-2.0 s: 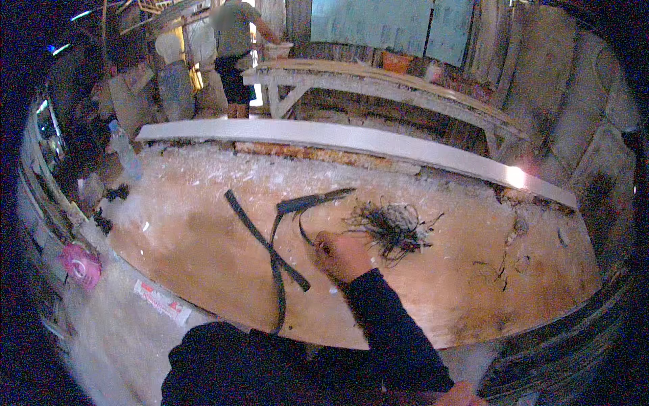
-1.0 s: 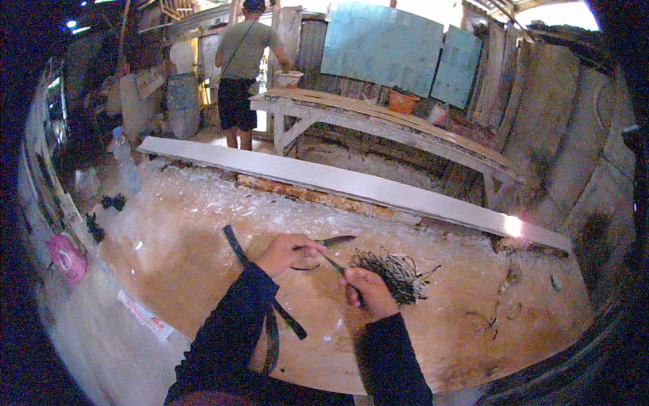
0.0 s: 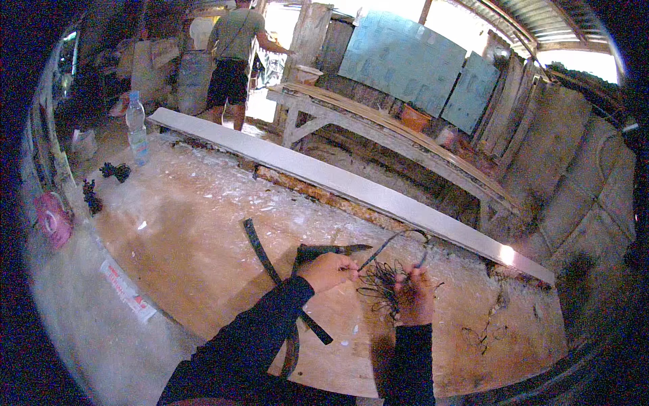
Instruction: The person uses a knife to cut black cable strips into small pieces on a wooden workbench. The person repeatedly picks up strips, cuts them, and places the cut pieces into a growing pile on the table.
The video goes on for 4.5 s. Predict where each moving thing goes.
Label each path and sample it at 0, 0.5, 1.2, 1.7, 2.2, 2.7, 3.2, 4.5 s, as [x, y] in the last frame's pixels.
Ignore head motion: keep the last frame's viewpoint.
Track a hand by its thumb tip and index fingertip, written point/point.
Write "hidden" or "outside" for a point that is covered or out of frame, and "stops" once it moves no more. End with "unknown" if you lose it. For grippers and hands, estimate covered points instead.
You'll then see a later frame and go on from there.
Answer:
thin black rubber strip: [404, 231] [378, 223] [349, 228] [360, 221] [368, 226] [363, 226] [350, 223] [350, 221]
right hand: [414, 272]/[414, 265] [375, 280]/[377, 281] [365, 284]/[370, 283] [366, 284]/[369, 283] [369, 284]/[371, 280] [369, 283]/[370, 279] [364, 285]/[371, 280] [367, 283]/[367, 286]

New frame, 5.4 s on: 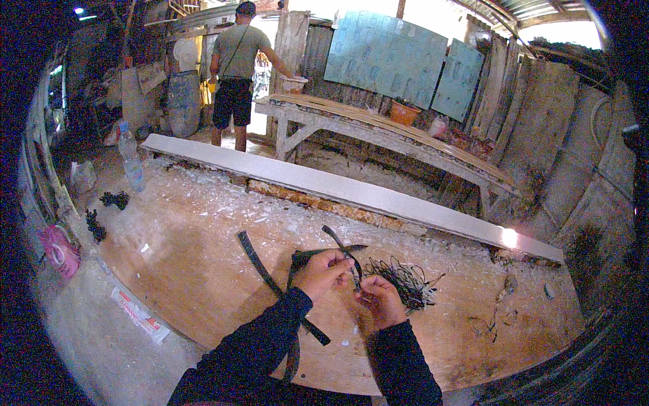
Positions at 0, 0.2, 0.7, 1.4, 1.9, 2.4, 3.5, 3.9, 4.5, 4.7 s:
thin black rubber strip: [330, 231] [340, 231] [334, 229] [345, 226] [327, 258] [333, 268] [337, 235] [364, 230] [346, 225] [340, 222]
left hand: [352, 262]/[347, 268] [352, 262]/[346, 268] [349, 267]/[344, 266] [355, 269]/[355, 271] [338, 248]/[341, 238] [315, 243]/[320, 228] [362, 276]/[360, 279] [357, 272]/[356, 273] stops

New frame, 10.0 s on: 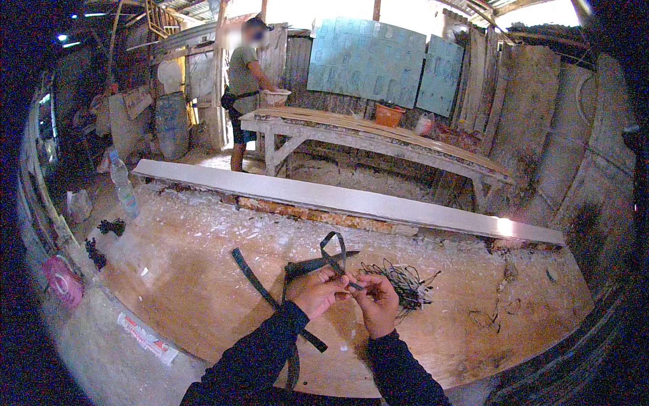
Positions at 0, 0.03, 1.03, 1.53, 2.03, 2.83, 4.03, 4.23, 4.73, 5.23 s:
thin black rubber strip: [333, 234] [333, 234] [330, 233] [327, 235] [317, 238] [354, 263] [355, 281] stops
left hand: [343, 278]/[348, 279] [343, 278]/[348, 279] [341, 276]/[344, 275] [343, 277]/[344, 276] [347, 284]/[350, 281] [348, 278]/[346, 272] [354, 279]/[352, 270] [354, 281]/[354, 274] stops
right hand: [354, 291]/[361, 280] [354, 291]/[361, 280] [349, 291]/[359, 280] [355, 286]/[359, 283] [362, 280]/[354, 280] [361, 289]/[360, 286] [364, 278]/[364, 279] [366, 278]/[366, 280] stops

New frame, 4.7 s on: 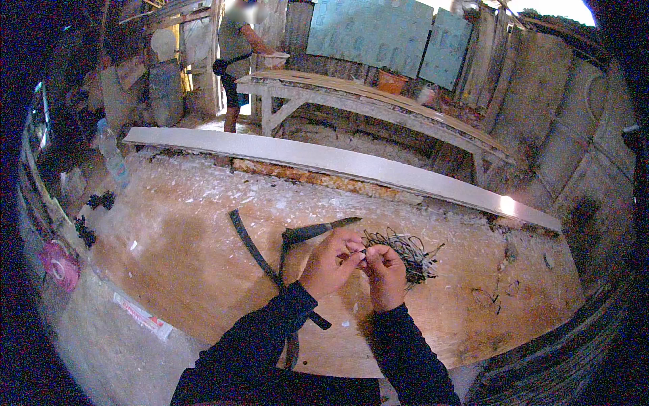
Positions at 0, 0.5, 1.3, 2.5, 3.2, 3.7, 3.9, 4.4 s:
thin black rubber strip: [363, 254] [365, 253] [364, 252] [360, 247] [356, 280] [356, 281] [358, 281] [358, 287]
left hand: [360, 254]/[358, 244] [359, 258]/[358, 251] [360, 256]/[360, 249] [357, 252]/[348, 224] [356, 254]/[355, 237] [357, 251]/[344, 224] [357, 251]/[345, 228] [355, 251]/[356, 247]

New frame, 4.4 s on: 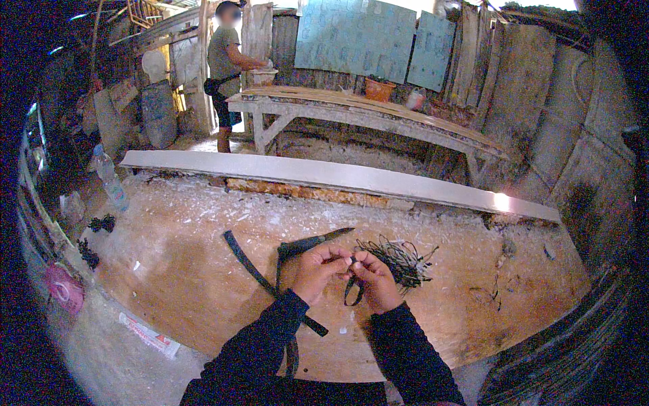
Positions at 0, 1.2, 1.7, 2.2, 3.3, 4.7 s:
right hand: [355, 266]/[354, 263] [358, 267]/[359, 260] [355, 270]/[357, 265] [348, 269]/[349, 256] [350, 269]/[345, 266] [345, 267]/[345, 276]

